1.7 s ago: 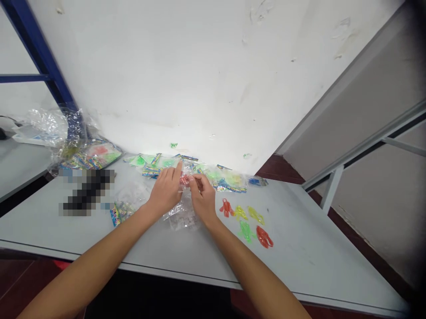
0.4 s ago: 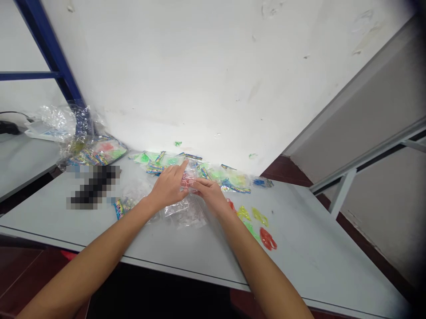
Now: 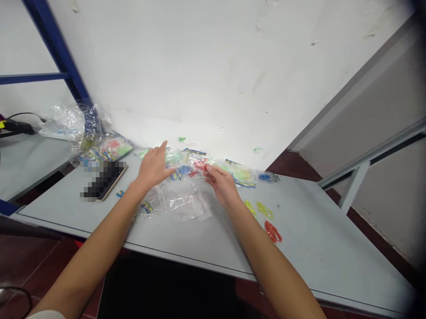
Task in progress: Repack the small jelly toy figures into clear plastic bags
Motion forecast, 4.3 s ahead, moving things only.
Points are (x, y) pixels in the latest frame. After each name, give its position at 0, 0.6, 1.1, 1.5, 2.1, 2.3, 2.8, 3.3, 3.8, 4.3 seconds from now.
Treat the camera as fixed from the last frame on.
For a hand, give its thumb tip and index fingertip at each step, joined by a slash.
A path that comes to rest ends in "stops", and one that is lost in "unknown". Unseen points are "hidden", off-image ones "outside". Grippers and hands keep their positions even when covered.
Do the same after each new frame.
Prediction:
red jelly toy figure: (200, 167) (192, 173) (195, 175) (194, 175) (190, 175) (191, 176) (187, 178) (188, 175) (195, 176) (193, 174)
small clear plastic bag: (198, 164) (190, 171) stops
clear wrapper with colorful header: (156, 186) (148, 197) (152, 205) hidden hidden hidden hidden hidden hidden hidden
left hand: (174, 169)/(168, 144) (156, 195)/(139, 170) (193, 172)/(181, 159) (198, 171)/(193, 164) (195, 165)/(189, 172) (194, 165)/(190, 174) (191, 163)/(188, 176) (192, 163)/(190, 173) (196, 169)/(191, 162) (194, 166)/(186, 164)
right hand: (206, 167)/(204, 169) (198, 173)/(197, 176) (199, 173)/(196, 174) (200, 173)/(199, 176) (200, 171)/(204, 181) (201, 170)/(204, 177) (197, 177)/(195, 170) (198, 176)/(194, 174) (201, 173)/(198, 173) (198, 174)/(198, 174)

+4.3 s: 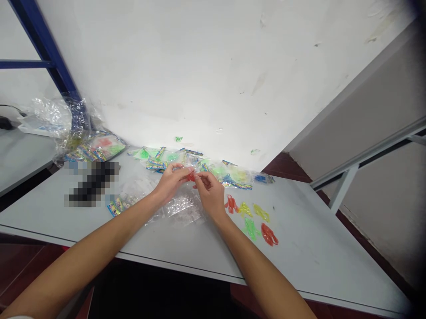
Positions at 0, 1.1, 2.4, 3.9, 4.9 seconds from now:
small clear plastic bag: (190, 174) (190, 175) (186, 175) (186, 177) (176, 174)
left hand: (193, 168)/(183, 165) (195, 170)/(186, 174) (178, 158)/(186, 162) (195, 171)/(197, 170) (175, 167)/(176, 164)
right hand: (197, 176)/(196, 176) (199, 176)/(199, 178) (200, 174)/(198, 171) (198, 177)/(194, 173) (207, 172)/(205, 172)

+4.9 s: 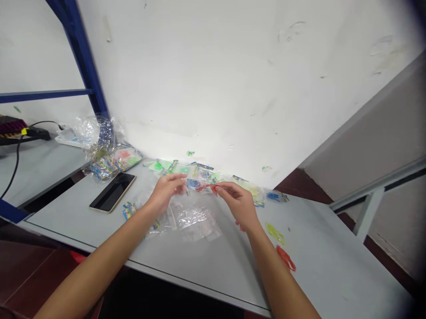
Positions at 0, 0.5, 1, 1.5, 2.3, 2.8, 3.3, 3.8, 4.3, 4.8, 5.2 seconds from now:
red jelly toy figure: (212, 189) (283, 228) (296, 241) (291, 240) stops
small clear plastic bag: (188, 186) (204, 215) (199, 219) hidden hidden hidden hidden hidden hidden hidden hidden
green jelly toy figure: hidden hidden hidden hidden (207, 182) (205, 190) (203, 198) (200, 197) (204, 198) (201, 193) (203, 193)
clear wrapper with colorful header: hidden hidden hidden (194, 189) (207, 182) (207, 194) (207, 198) (205, 197) (207, 196) (200, 193) (200, 193)
left hand: (188, 180)/(188, 176) (203, 213)/(207, 203) (202, 199)/(202, 188) (195, 193)/(195, 184) (206, 189)/(205, 177) (201, 188)/(205, 172) (197, 196)/(210, 178) (196, 199)/(209, 182) (194, 199)/(208, 186) (193, 195)/(201, 174) (193, 195)/(203, 174)
right hand: (219, 187)/(217, 186) (286, 223)/(281, 221) (297, 234)/(293, 235) (274, 211)/(276, 214) (230, 179)/(230, 175) (211, 187)/(209, 187) (211, 189)/(208, 183) (215, 188)/(213, 189) (216, 186)/(219, 194) (212, 193)/(213, 188) (207, 192)/(205, 194)

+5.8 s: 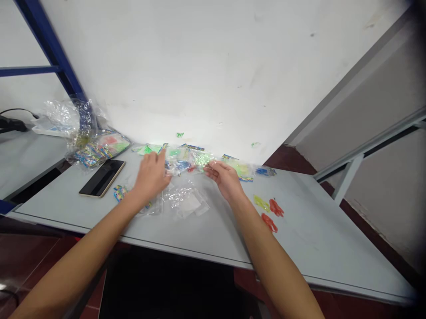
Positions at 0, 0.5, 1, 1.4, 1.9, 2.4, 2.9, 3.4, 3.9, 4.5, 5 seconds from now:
green jelly toy figure: (203, 160) (197, 165) (204, 167) (192, 176) (193, 172) (194, 174) (192, 170) (196, 170) (196, 175) (193, 174) (188, 173)
small clear plastic bag: (202, 161) (196, 165) (203, 167) (192, 171) (196, 169) (191, 173) (192, 171) (194, 170) (195, 171) (192, 171) (189, 168)
left hand: (167, 172)/(165, 151) (179, 172)/(170, 154) (203, 171)/(205, 169) (194, 159)/(196, 165) (195, 160)/(196, 166) (194, 165)/(197, 168) (195, 163)/(195, 166) (198, 170)/(197, 168) (201, 170)/(199, 170) (195, 164)/(197, 168) (189, 165)/(191, 166)
right hand: (208, 163)/(209, 165) (203, 165)/(203, 167) (203, 166)/(204, 174) (199, 169)/(204, 176) (203, 169)/(207, 168) (192, 176)/(190, 175) (199, 171)/(199, 171) (202, 168)/(202, 166) (203, 168)/(200, 169) (200, 169)/(198, 169) (195, 174)/(191, 173)

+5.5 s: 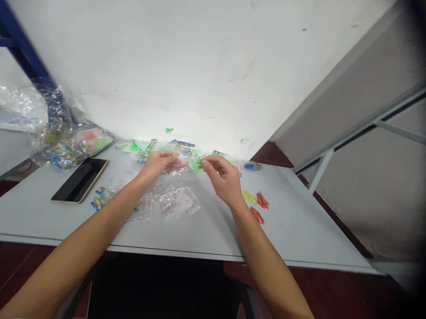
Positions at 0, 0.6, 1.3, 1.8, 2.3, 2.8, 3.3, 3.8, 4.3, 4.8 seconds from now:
green jelly toy figure: (196, 163) (227, 219) (225, 215) stops
small clear plastic bag: (178, 166) (184, 202) (176, 194) (184, 175) (183, 187) (172, 195) stops
left hand: (180, 157)/(178, 158) (182, 207)/(179, 205) (186, 189)/(183, 194) (188, 171)/(185, 174) (185, 190)/(182, 195) (180, 177)/(177, 180) (187, 186)/(183, 171) (174, 165)/(168, 169) (181, 192)/(173, 188) (182, 187)/(172, 188)
right hand: (204, 164)/(200, 163) (228, 210)/(228, 218) unknown

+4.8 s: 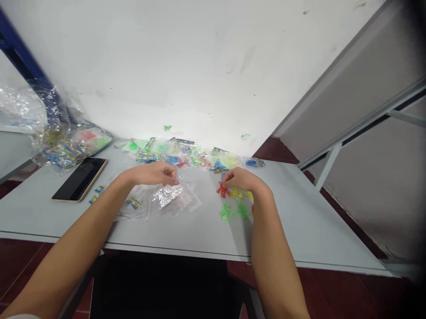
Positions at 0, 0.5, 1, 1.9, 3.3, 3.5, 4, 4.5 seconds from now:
small clear plastic bag: (169, 193) (172, 163) (171, 165) (172, 163) (180, 172) stops
red jelly toy figure: (223, 190) (221, 189) (208, 174) (200, 170) (184, 174) (184, 176) (186, 174) (179, 172)
left hand: (179, 185)/(169, 186) (174, 156)/(177, 159) (177, 159)/(168, 157) (177, 154)/(175, 155) (188, 162)/(191, 168) (189, 165)/(191, 169) (190, 168)/(187, 173) (184, 159)/(185, 165)
right hand: (225, 187)/(226, 190) (220, 183)/(223, 184) (212, 168)/(215, 168) (204, 166)/(201, 166) (190, 166)/(190, 167) (191, 165)/(191, 167) (192, 165)/(195, 161) (189, 166)/(192, 164)

